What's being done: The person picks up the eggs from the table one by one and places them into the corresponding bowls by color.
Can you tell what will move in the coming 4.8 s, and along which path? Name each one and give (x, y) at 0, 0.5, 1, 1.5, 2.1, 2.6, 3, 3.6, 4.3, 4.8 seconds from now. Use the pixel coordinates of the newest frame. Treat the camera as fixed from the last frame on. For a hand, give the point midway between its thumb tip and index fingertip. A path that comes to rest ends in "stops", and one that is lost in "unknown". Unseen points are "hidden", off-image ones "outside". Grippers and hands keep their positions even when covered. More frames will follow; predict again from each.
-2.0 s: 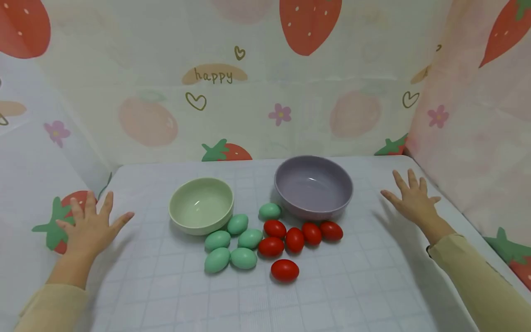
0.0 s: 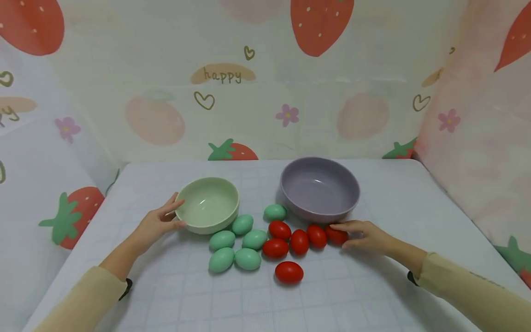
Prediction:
red egg: (337, 235) (339, 234) (340, 230) (331, 223) (312, 216) (299, 212) (285, 206) (268, 200) (245, 194) (231, 194)
right hand: (328, 233) (331, 230) (332, 226) (324, 219) (306, 212) (293, 207) (281, 202) (264, 196) (242, 190) (228, 190)

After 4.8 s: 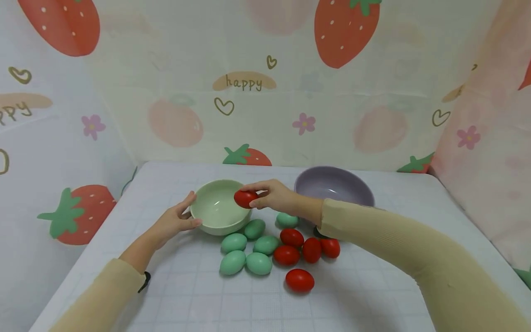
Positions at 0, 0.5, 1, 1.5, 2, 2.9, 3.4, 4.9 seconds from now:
red egg: (246, 198) (235, 202) (226, 204) (219, 209) (216, 218) (219, 222) (225, 217) (225, 217)
right hand: (244, 195) (235, 196) (226, 198) (219, 203) (215, 212) (219, 212) (229, 204) (304, 200)

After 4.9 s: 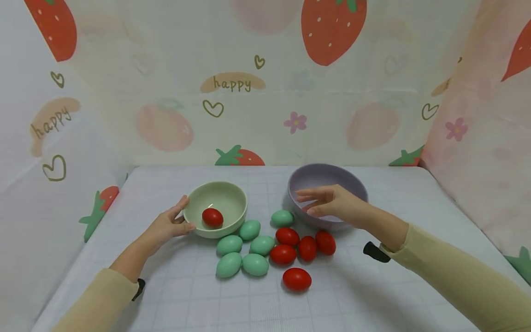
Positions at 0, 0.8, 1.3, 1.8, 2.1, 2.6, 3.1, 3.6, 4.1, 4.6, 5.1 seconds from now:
red egg: (296, 279) (296, 279) (296, 279) (302, 287) (302, 288) (298, 280) (291, 259) (282, 249) (269, 238) (257, 228) (244, 223)
right hand: (298, 200) (314, 258) (307, 275) (301, 281) (298, 283) (295, 276) (289, 256) (280, 243) (267, 234) (255, 224) (241, 217)

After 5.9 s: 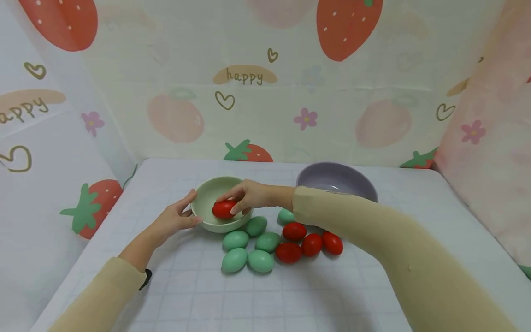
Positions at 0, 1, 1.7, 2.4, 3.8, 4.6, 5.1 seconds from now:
red egg: (226, 209) (219, 218) (221, 217) stops
right hand: (225, 204) (217, 214) (223, 210) (242, 197) (322, 219) (330, 237) (324, 238)

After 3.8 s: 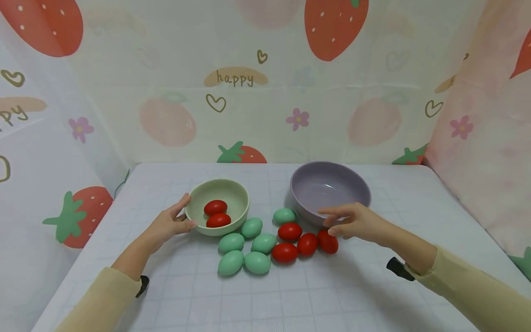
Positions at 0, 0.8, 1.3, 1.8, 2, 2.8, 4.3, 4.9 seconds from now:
red egg: (328, 242) (328, 242) (329, 242) (329, 244) (330, 244) (329, 238) (276, 209) (251, 196)
right hand: (316, 218) (324, 236) (319, 237) (318, 240) (318, 241) (317, 235) (270, 204) (247, 192)

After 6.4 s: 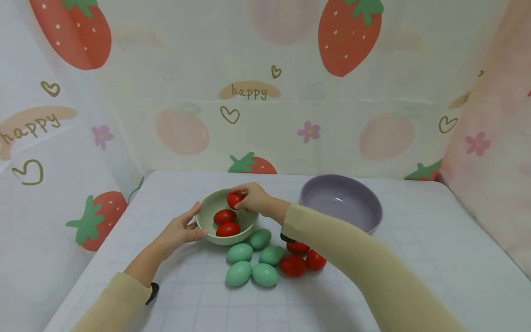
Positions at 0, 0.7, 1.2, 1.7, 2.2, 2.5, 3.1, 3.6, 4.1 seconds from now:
red egg: (236, 200) (229, 208) (229, 209) stops
right hand: (231, 197) (225, 205) (227, 205) (236, 199) (253, 195) (269, 194) (291, 201) (310, 215) (315, 236)

